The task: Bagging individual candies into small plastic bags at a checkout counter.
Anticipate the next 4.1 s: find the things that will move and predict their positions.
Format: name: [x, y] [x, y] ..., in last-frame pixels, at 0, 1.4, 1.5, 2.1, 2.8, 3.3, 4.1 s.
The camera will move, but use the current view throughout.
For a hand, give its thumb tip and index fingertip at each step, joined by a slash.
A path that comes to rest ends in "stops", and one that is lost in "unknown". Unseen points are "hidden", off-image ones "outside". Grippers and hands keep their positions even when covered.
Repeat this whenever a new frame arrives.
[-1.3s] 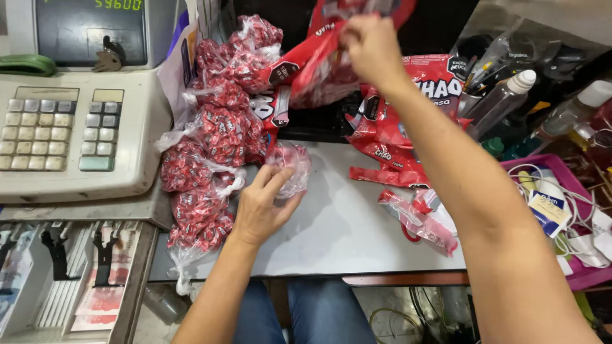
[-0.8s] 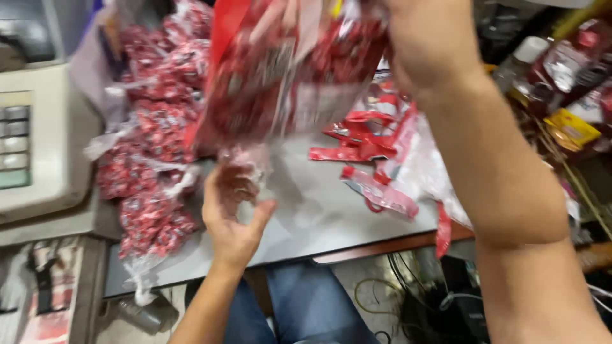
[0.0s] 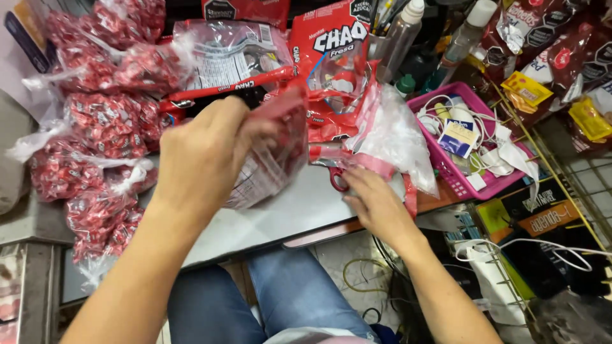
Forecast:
red Chao candy package: [268, 158] [254, 153] [251, 153] [248, 153] [247, 161] [241, 157] [233, 165]
red-handled scissors: [339, 179] [358, 123] [350, 110] [327, 97] [258, 123] [204, 106] [274, 99]
left hand: [268, 121]/[238, 130] [282, 95]/[283, 99] [287, 94]/[283, 97] [291, 94]/[282, 98] [285, 35]/[277, 38] [97, 128]/[81, 111] [237, 180]/[207, 174]
right hand: [345, 199]/[344, 174] [372, 151]/[386, 123] [365, 138]/[377, 107] [347, 118]/[362, 94] [262, 129]/[252, 89] [233, 124]/[215, 93] [279, 124]/[291, 98]

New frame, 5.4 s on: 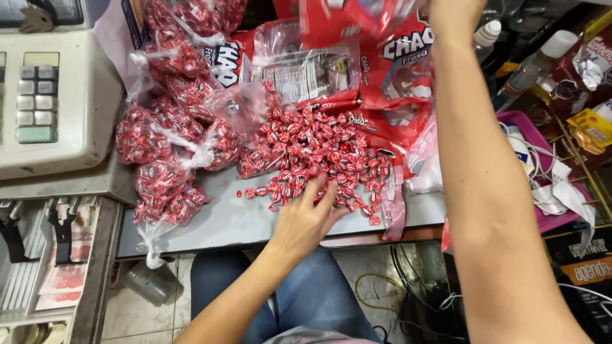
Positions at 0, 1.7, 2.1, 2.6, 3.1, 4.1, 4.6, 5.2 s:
small clear plastic candy bag: [244, 107] [262, 76] [283, 172] [279, 181] [295, 168] [292, 163] [292, 163] [294, 157]
left hand: [348, 211]/[336, 185] [260, 31]/[262, 30] [296, 118]/[284, 135] [284, 156]/[239, 149] [318, 147]/[296, 153] [292, 171]/[280, 172] [294, 163]/[283, 168] [298, 162]/[282, 163]

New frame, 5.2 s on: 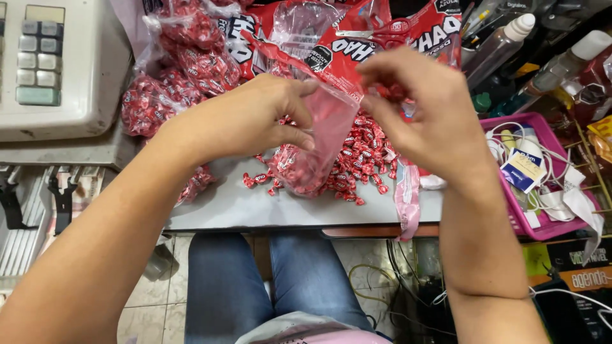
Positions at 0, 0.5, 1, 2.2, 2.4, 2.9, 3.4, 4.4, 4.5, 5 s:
small clear plastic candy bag: [314, 143] [312, 166] [303, 203] [313, 275] [315, 262] [310, 252] [304, 237] [156, 69] [192, 89] [192, 89]
left hand: [316, 150]/[299, 149] [328, 125]/[316, 118] [296, 162]/[357, 168] [301, 256]/[313, 247] [304, 249]/[320, 232] [296, 245]/[300, 240] [300, 250]/[304, 249] [222, 108]/[215, 91] [274, 129]/[271, 123] [446, 223]/[450, 212]
right hand: [365, 99]/[361, 74] [310, 144]/[307, 96] [311, 237]/[321, 232] [325, 246]/[320, 245] [317, 235]/[325, 219] [307, 253]/[318, 241] [309, 246]/[299, 238] [260, 187]/[248, 174] [309, 203]/[304, 195] [486, 207]/[492, 197]

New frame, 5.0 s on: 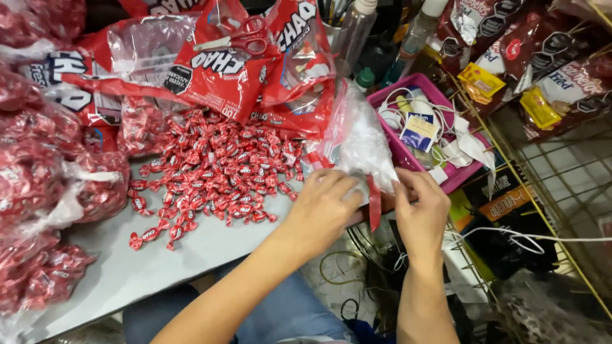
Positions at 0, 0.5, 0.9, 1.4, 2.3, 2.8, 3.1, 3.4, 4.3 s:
small clear plastic candy bag: [368, 153] [368, 153] [370, 149] [389, 205] [239, 275] [202, 302] [198, 306] [246, 317] [254, 286]
left hand: [361, 210]/[361, 198] [364, 197]/[368, 181] [370, 196]/[385, 190] [370, 183]/[376, 160] [272, 343]/outside [203, 340]/outside [212, 333]/[236, 298] [230, 311]/[258, 296] [256, 301]/[256, 262]
right hand: [393, 181]/[394, 171] [388, 182]/[403, 157] [388, 189]/[404, 163] [413, 263]/[440, 247] [291, 288]/[307, 240] [268, 297]/[274, 283] [254, 221]/[243, 205] [278, 203]/[271, 191] [298, 206]/[298, 189]

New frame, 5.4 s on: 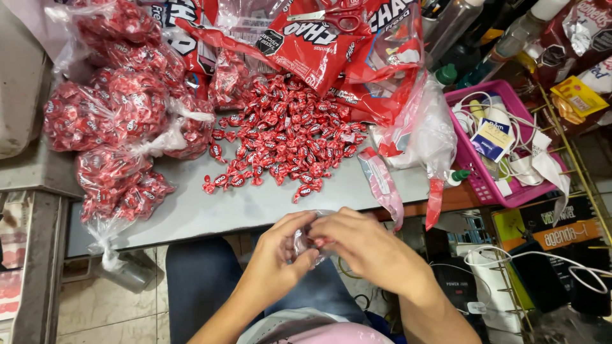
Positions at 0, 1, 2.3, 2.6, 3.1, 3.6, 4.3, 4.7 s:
left hand: [314, 252]/[319, 216] [309, 261]/[317, 232] [313, 257]/[321, 225] [319, 254]/[321, 212] [313, 255]/[319, 215] [315, 253]/[319, 217] [311, 254]/[313, 214] [309, 252]/[310, 215]
right hand: [319, 249]/[312, 239] [375, 213]/[374, 201] [354, 181]/[361, 174] [334, 243]/[329, 237] [337, 180]/[333, 157] [356, 164]/[357, 159] [337, 187]/[335, 177] [336, 189]/[338, 189]

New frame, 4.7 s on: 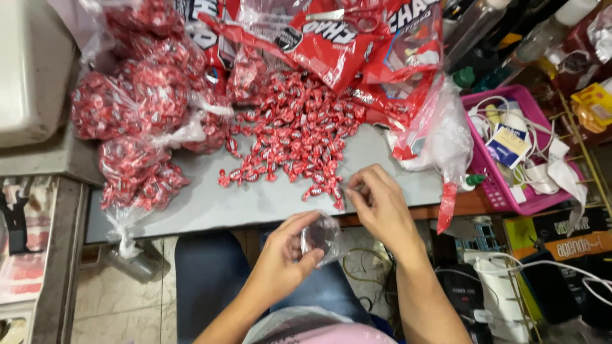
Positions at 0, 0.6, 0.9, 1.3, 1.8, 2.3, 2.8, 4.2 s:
small clear plastic candy bag: [321, 239] [321, 245] [313, 248] [315, 246] [308, 242] [313, 219] [305, 149] [278, 149]
left hand: [320, 252]/[323, 215] [320, 259]/[324, 221] [313, 260]/[316, 224] [316, 261]/[319, 223] [310, 255]/[311, 218] [312, 240]/[310, 181] [306, 159]/[305, 109] [273, 156]/[271, 101]
right hand: [350, 190]/[352, 190] [323, 213]/[324, 198] [318, 211]/[316, 209] [317, 197]/[315, 187] [335, 201]/[334, 203] [331, 166]/[330, 151] [375, 125]/[385, 108] [340, 139]/[346, 137]

